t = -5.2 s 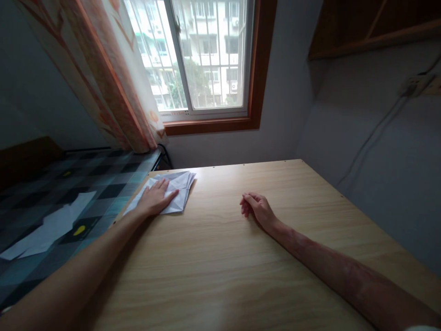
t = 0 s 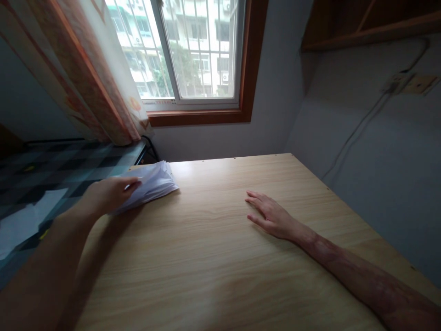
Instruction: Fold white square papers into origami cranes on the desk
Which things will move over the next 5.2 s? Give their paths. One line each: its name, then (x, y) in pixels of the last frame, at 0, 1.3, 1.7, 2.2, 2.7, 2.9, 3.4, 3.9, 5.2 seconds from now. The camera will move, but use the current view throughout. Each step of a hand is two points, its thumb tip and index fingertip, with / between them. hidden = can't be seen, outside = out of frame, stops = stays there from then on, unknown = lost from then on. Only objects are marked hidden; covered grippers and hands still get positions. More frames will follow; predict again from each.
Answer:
creased white square paper: (146, 181) (231, 208) (230, 209) (231, 204) (230, 203) (229, 203) (230, 203) (231, 208) (228, 205)
left hand: (144, 183)/(140, 181) (227, 234)/(226, 206) (226, 247)/(229, 211) (217, 225)/(226, 219) (209, 203)/(208, 211) (212, 207)/(209, 203) (211, 209)/(216, 193) (222, 232)/(231, 208) (206, 200)/(203, 195)
right hand: (249, 217)/(244, 202) (246, 226)/(238, 203) (239, 223)/(233, 198) (241, 219)/(235, 201) (248, 207)/(248, 214) (248, 204)/(246, 206) (250, 208)/(241, 187) (239, 226)/(231, 200) (251, 196)/(252, 183)

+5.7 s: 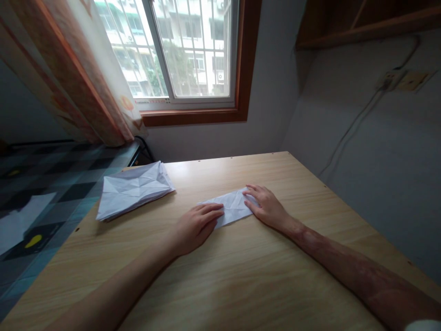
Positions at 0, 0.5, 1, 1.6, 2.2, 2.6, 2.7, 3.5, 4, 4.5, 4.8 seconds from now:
creased white square paper: (228, 207) (229, 207) (224, 206) (227, 209) (225, 209) (227, 206) (227, 204) (227, 196) (226, 205) (226, 206) (228, 210)
left hand: (215, 221)/(226, 216) (219, 230)/(229, 216) (217, 223)/(219, 213) (212, 215)/(218, 216) (211, 225)/(214, 217) (211, 229)/(220, 218) (218, 235)/(223, 217) (202, 201)/(200, 214) (210, 210)/(208, 194) (225, 240)/(235, 216) (223, 234)/(228, 209)
right hand: (246, 201)/(242, 193) (241, 210)/(239, 196) (240, 212)/(240, 192) (246, 207)/(240, 199) (251, 216)/(235, 205) (247, 209)/(237, 210) (246, 211)/(236, 210) (250, 193)/(252, 190) (247, 201)/(246, 187) (244, 208)/(241, 184) (245, 207)/(240, 193)

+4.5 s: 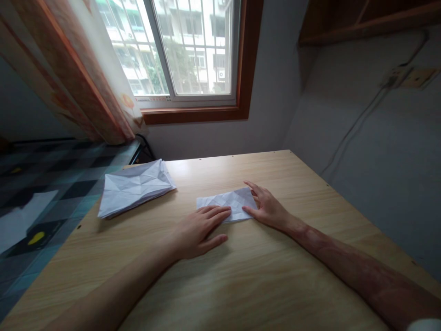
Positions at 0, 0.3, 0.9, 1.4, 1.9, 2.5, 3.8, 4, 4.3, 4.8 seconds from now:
creased white square paper: (227, 204) (229, 208) (224, 214) (222, 214) (225, 212) (225, 210) (223, 203) (228, 202) (229, 201) (232, 203)
left hand: (226, 238)/(236, 215) (224, 232)/(230, 208) (224, 228)/(228, 204) (223, 226)/(228, 205) (222, 224)/(226, 204) (217, 217)/(220, 203) (218, 228)/(223, 215) (219, 224)/(223, 220) (218, 219)/(221, 218) (211, 206)/(209, 211)
right hand: (245, 207)/(243, 183) (247, 205)/(241, 191) (241, 223)/(225, 210) (241, 237)/(223, 217) (242, 219)/(230, 213) (243, 215)/(244, 220) (244, 217)/(231, 206) (242, 216)/(233, 203) (241, 219)/(236, 207) (249, 194)/(251, 193)

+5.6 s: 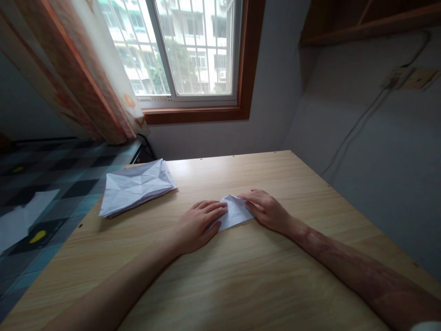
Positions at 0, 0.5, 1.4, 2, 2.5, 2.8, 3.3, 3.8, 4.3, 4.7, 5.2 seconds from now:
creased white square paper: (234, 211) (229, 214) (226, 213) (228, 211) (225, 210) (226, 208) (218, 207) (212, 210) (214, 214) (214, 217) (212, 208)
left hand: (219, 224)/(232, 213) (219, 224)/(232, 212) (216, 222)/(225, 203) (215, 222)/(224, 203) (220, 224)/(222, 203) (218, 220)/(222, 203) (207, 207)/(214, 195) (197, 204)/(207, 200) (210, 224)/(215, 211) (216, 238)/(216, 216) (203, 204)/(200, 200)
right hand: (247, 205)/(234, 199) (244, 215)/(231, 212) (243, 230)/(229, 208) (255, 210)/(255, 218) (246, 215)/(244, 204) (245, 209)/(237, 205) (231, 196)/(226, 197) (229, 203)/(216, 198) (226, 219)/(215, 211) (220, 233)/(215, 213) (223, 213)/(222, 208)

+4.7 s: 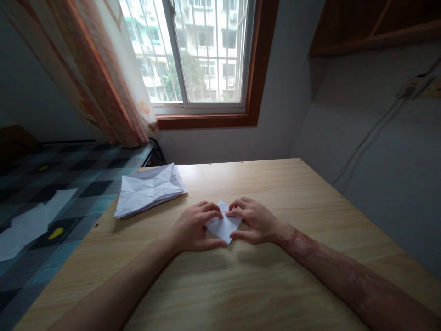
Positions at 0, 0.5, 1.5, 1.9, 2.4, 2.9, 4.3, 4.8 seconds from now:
creased white square paper: (224, 222) (222, 213) (232, 217) (231, 217) (227, 218) (226, 216) (232, 220) (232, 221)
left hand: (226, 245)/(226, 221) (213, 209)/(209, 205) (223, 222)/(223, 215) (219, 216)/(225, 216) (216, 211)/(221, 211) (223, 222)/(218, 207) (225, 228)/(231, 214) (222, 222)/(232, 216)
right hand: (230, 240)/(225, 219) (232, 219)/(231, 214) (235, 211)/(235, 199) (239, 210)/(233, 201) (233, 216)/(224, 215) (235, 217)/(226, 212) (236, 212)/(229, 214) (236, 213)/(231, 207)

